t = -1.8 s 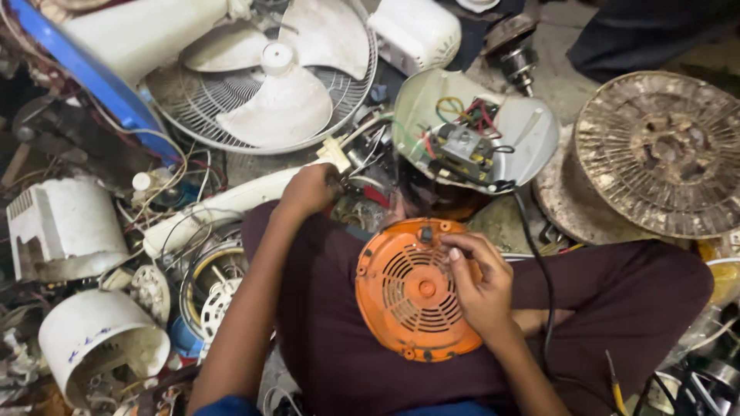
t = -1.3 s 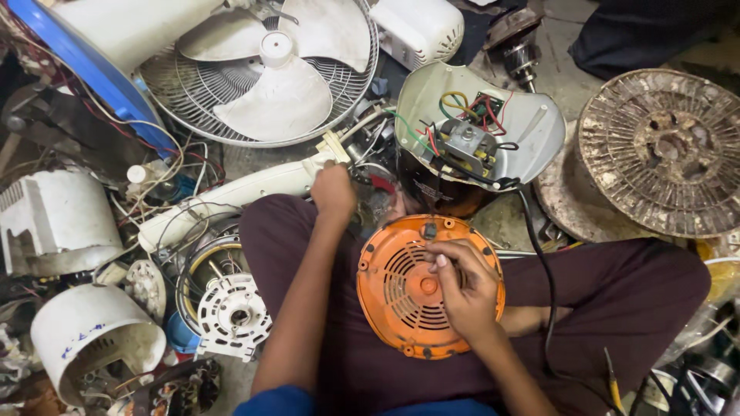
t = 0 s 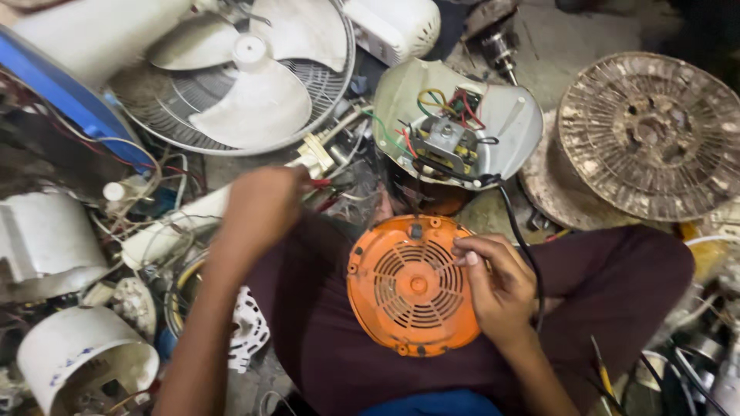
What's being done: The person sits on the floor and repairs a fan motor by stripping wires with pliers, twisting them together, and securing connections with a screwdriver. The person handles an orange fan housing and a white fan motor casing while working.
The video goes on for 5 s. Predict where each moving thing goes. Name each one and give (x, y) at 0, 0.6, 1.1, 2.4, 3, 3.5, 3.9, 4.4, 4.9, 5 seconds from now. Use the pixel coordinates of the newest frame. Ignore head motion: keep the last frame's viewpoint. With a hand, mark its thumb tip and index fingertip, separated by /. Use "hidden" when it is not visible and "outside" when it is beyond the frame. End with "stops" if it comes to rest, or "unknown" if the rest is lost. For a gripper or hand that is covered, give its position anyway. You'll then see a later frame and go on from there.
red-handled wire stripping pliers: (319, 187) (448, 276) (514, 250) (423, 219) (422, 220) (423, 224) (419, 225) (418, 230) (410, 308) (412, 308)
red and black wire leads: (408, 142) (408, 142) (408, 142) (442, 116) (424, 129) (436, 129) (473, 127) (459, 130) (428, 137) (428, 137)
left hand: (288, 198)/(298, 188) (396, 261)/(408, 252) (420, 196)/(411, 194) (428, 151)/(439, 144) (426, 159)/(427, 152) (430, 162)/(439, 158) (425, 168)/(451, 147) (417, 161)/(448, 144) (280, 129)/(268, 109) (357, 121)/(346, 120)
right hand: (472, 253)/(463, 245) (458, 290)/(413, 259) (502, 260)/(479, 220) (426, 225)/(391, 214) (412, 231)/(399, 227) (408, 236)/(397, 214) (407, 238)/(395, 230) (406, 225)/(400, 238) (403, 331)/(388, 304) (405, 338)/(389, 308)

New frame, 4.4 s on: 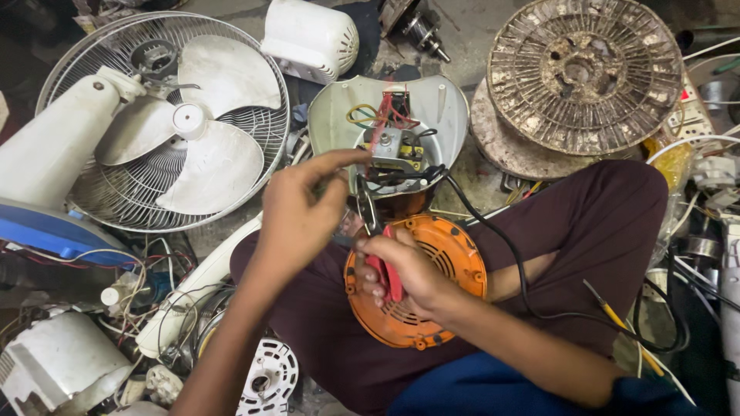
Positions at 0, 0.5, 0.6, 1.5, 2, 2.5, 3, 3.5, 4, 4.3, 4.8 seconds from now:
red-handled wire stripping pliers: (376, 239) (397, 312) (399, 312) (477, 229) (503, 113) (485, 126) (517, 103) (493, 128) (501, 120) (502, 123) (497, 128)
red and black wire leads: (377, 133) (353, 149) (353, 149) (394, 71) (440, 84) (434, 87) (455, 58) (456, 74) (439, 86) (438, 94) (420, 92)
left hand: (341, 182)/(364, 155) (210, 193)/(193, 179) (279, 160)/(272, 159) (388, 90)/(393, 68) (444, 89)/(433, 77) (427, 93)/(440, 73) (434, 84)/(434, 73) (450, 84)/(451, 68) (462, 91)/(461, 71) (465, 91)/(468, 79) (455, 86)/(459, 89)
right hand: (361, 239)/(361, 253) (395, 338)/(376, 315) (399, 343)/(378, 319) (454, 241)/(462, 185) (491, 148)/(515, 58) (490, 144)/(509, 54) (492, 141)/(504, 70) (487, 153)/(507, 70) (487, 152)/(513, 72) (488, 150)/(515, 86) (487, 154)/(515, 95)

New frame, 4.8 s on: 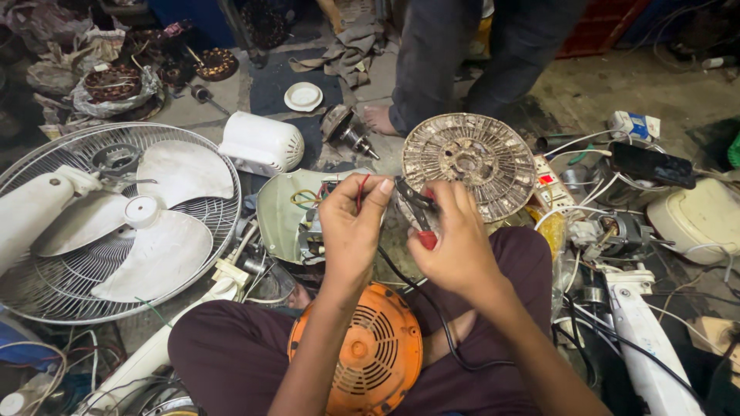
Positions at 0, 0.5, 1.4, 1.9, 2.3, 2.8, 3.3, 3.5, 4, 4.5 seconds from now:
red-handled wire stripping pliers: (419, 213) (423, 214) (448, 227) (444, 220) (427, 226) (428, 221) (435, 220) (445, 222) (462, 227) (437, 230)
red and black wire leads: (362, 188) (372, 193) (402, 205) (385, 197) (395, 180) (409, 186) (416, 184) (421, 184) (421, 200) (407, 199)
left hand: (386, 184)/(389, 186) (388, 184)/(392, 194) (430, 214)/(403, 217) (420, 193)/(377, 213) (384, 174)/(396, 182) (404, 190)/(402, 187) (411, 188)/(412, 185) (414, 191)/(419, 187) (438, 215)/(396, 220) (422, 209)/(384, 232)
right hand: (415, 232)/(427, 190) (422, 238)/(429, 212) (452, 259)/(420, 220) (438, 251)/(424, 222) (422, 255)/(427, 215) (422, 247)/(433, 198) (429, 247)/(436, 221) (442, 256)/(436, 223) (463, 261)/(440, 225) (425, 261)/(418, 229)

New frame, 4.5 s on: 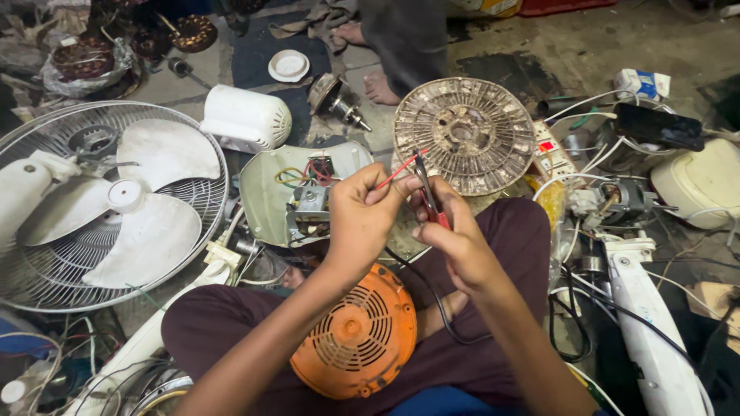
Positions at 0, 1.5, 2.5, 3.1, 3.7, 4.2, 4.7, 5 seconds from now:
red-handled wire stripping pliers: (431, 202) (429, 229) (448, 223) (434, 207) (440, 212) (445, 216) (435, 215) (432, 217)
red and black wire leads: (399, 171) (365, 183) (407, 159) (395, 192) (421, 203) (416, 206) (421, 203) (424, 204)
left hand: (415, 181)/(375, 206) (386, 179)/(365, 216) (395, 171)/(397, 170) (392, 172)/(401, 171) (413, 187)/(418, 182) (408, 183)/(414, 176) (403, 179)/(413, 169) (408, 182)/(414, 173)
right hand: (419, 235)/(411, 202) (424, 223)/(413, 198) (464, 241)/(414, 207) (433, 235)/(437, 183) (428, 236)/(432, 182) (434, 225)/(438, 207) (427, 235)/(433, 189) (423, 237)/(431, 196)

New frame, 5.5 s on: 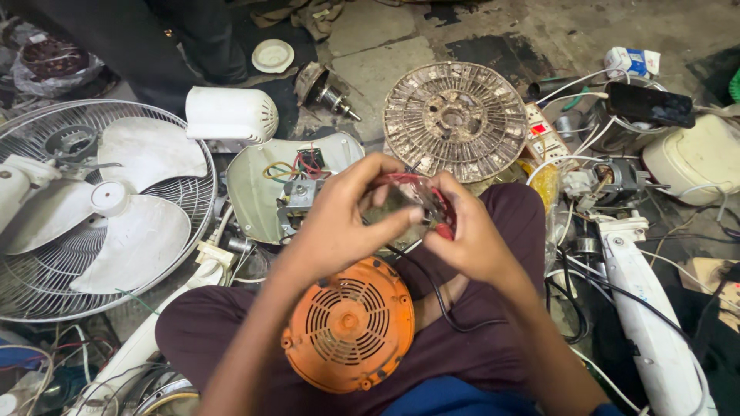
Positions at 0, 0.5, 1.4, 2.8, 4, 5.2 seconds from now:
red-handled wire stripping pliers: (432, 210) (432, 212) (403, 219) stops
open white casing with motor: (293, 188) (293, 188) (293, 188) (293, 188) (317, 188) (307, 194)
red and black wire leads: (399, 179) (384, 200) (364, 190) (254, 155) (275, 172) (312, 141)
left hand: (415, 210)/(399, 179) (397, 197)/(362, 206) (383, 184)/(359, 218) (238, 141)/(238, 135) (298, 155)/(302, 153) (324, 150)/(321, 146)
right hand: (426, 234)/(424, 202) (423, 250)/(408, 217) (387, 230)/(386, 191) (292, 205)/(302, 206) (343, 136)/(338, 130) (352, 151)/(355, 145)

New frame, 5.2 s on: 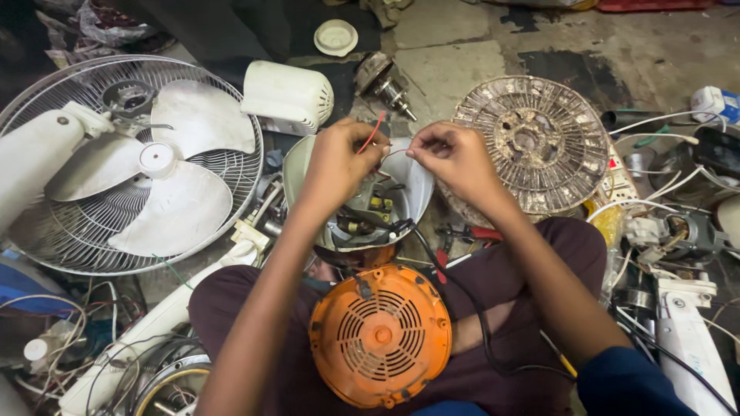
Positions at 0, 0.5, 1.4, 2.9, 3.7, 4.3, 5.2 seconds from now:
red and black wire leads: (372, 136) (377, 144) (381, 147) (382, 144) (387, 148) stops
left hand: (385, 150)/(381, 144) (381, 164)/(383, 154) (395, 164)/(384, 153) (391, 163)/(387, 158) (395, 168)/(390, 157) stops
right hand: (412, 153)/(416, 148) (406, 156)/(402, 146) (398, 146)/(396, 153) (403, 161)/(401, 149) (410, 169)/(406, 150) (411, 164)/(407, 146) (411, 162)/(411, 156)

